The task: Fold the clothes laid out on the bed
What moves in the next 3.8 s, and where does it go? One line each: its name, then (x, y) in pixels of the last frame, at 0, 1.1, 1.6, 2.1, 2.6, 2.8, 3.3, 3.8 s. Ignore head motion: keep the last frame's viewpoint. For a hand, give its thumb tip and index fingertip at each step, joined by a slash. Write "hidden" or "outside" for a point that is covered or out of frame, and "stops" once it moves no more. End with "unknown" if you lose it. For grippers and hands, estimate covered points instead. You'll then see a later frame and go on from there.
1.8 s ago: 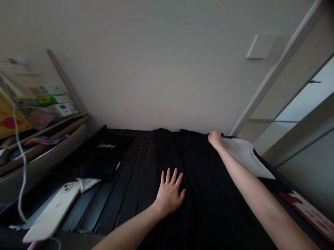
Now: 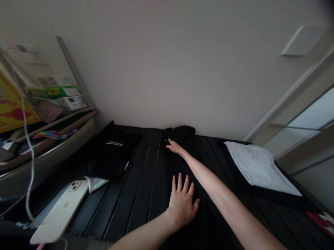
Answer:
plain black T-shirt: (190, 178) (198, 198) (200, 208) (199, 206) (195, 204) (198, 210) (198, 199) (185, 162)
left hand: (202, 201)/(195, 183) (192, 233)/(189, 209) outside/(188, 240) outside outside outside (177, 182)/(176, 175) (169, 124)/(164, 125)
right hand: (167, 145)/(162, 140) (232, 221)/(221, 204) outside outside outside outside (227, 191)/(217, 179) (192, 131)/(202, 122)

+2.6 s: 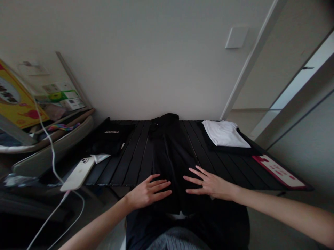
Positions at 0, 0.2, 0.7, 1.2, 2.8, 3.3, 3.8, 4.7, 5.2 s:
plain black T-shirt: (174, 163) (175, 165) (173, 157) (169, 141) (202, 135) (229, 137) stops
small black SUNDAY FUNDAY shirt: (111, 135) (111, 135) (111, 135) (111, 135) (111, 135) (111, 135) (111, 135) (168, 152) (159, 159)
left hand: (160, 197)/(173, 194) (161, 194)/(171, 187) (153, 142)/(155, 141) (152, 112)/(149, 113) (192, 127)/(188, 118) (192, 135)/(190, 126) (134, 136)/(131, 130) (162, 129)/(163, 131) (158, 135)/(157, 132)
right hand: (207, 192)/(187, 192) (207, 198)/(185, 188) (185, 142)/(181, 139) (171, 115)/(178, 107) (212, 113)/(209, 112) (199, 128)/(202, 123) (183, 139)/(184, 134) (186, 134)/(186, 127) (172, 168)/(167, 148)

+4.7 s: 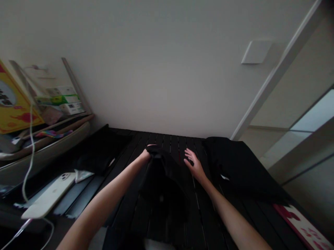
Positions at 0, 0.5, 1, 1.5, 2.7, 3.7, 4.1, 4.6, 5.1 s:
small black SUNDAY FUNDAY shirt: (162, 179) (152, 184) (157, 187) (160, 185) (166, 163) (162, 163) (172, 163) (175, 166) (177, 166)
left hand: (158, 149)/(159, 151) (154, 155)/(154, 150) (162, 173)/(161, 160) (148, 162)/(154, 158) (148, 161)/(145, 166) (137, 142)/(135, 136) (161, 136)/(157, 130) (167, 151)/(165, 145) (164, 165)/(164, 155)
right hand: (187, 159)/(187, 150) (162, 208)/(160, 175) (173, 172)/(176, 174) (182, 164)/(181, 163) (173, 164)/(176, 155) (142, 181)/(135, 182) (158, 173)/(156, 175) (181, 155)/(187, 151) (190, 151)/(195, 152)

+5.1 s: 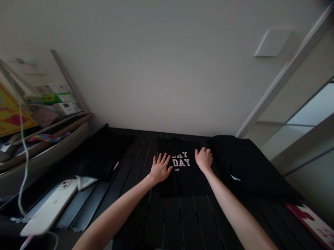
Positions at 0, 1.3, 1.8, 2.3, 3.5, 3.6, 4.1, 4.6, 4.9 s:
small black SUNDAY FUNDAY shirt: (184, 167) (172, 168) (170, 170) (173, 183) (175, 169) (176, 169) (223, 155) (250, 175) (250, 175)
left hand: (172, 167)/(171, 156) (169, 179)/(171, 167) (171, 223)/(173, 190) (162, 202)/(170, 198) (165, 164)/(164, 164) (166, 164)/(165, 162) (217, 155)/(210, 142) (176, 160)/(178, 152) (136, 158)/(134, 150)
right hand: (197, 151)/(202, 152) (187, 175)/(187, 172) (189, 210)/(181, 190) (197, 203)/(188, 204) (187, 167)/(188, 163) (187, 169)/(190, 162) (247, 145)/(241, 139) (204, 163)/(206, 154) (192, 169)/(193, 160)

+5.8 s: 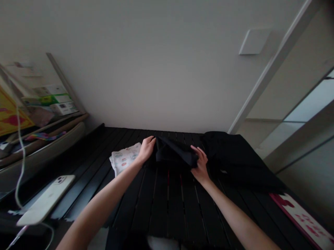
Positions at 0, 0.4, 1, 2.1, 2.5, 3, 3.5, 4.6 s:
black T-shirt with small white chest logo: (172, 154) (177, 162) (178, 167) (164, 162) (172, 170) (178, 181) (155, 154) (165, 168)
white patterned cloth: (125, 160) (125, 159) (101, 164) stops
left hand: (156, 140)/(157, 144) (142, 152)/(143, 151) (174, 167)/(167, 151) (134, 149)/(135, 144) (172, 161)/(173, 154) (133, 167)/(142, 164) (140, 136)/(141, 127) (136, 141)/(140, 141)
right hand: (188, 163)/(189, 151) (195, 158)/(192, 157) (188, 166)/(186, 157) (194, 162)/(195, 151) (186, 170)/(177, 148) (229, 164)/(222, 166) (177, 142)/(175, 133) (189, 152)/(186, 152)

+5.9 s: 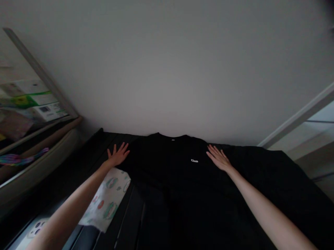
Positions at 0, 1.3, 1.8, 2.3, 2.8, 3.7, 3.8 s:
black T-shirt with small white chest logo: (183, 191) (185, 202) (186, 210) outside (184, 223) (189, 241) (193, 245)
left hand: (130, 151)/(128, 145) (158, 231)/(180, 224) (125, 230)/(133, 225) outside (122, 163)/(116, 160) (126, 148)/(126, 145) (136, 142)/(137, 139)
right hand: (208, 154)/(208, 147) (207, 168)/(205, 159) outside outside outside outside outside

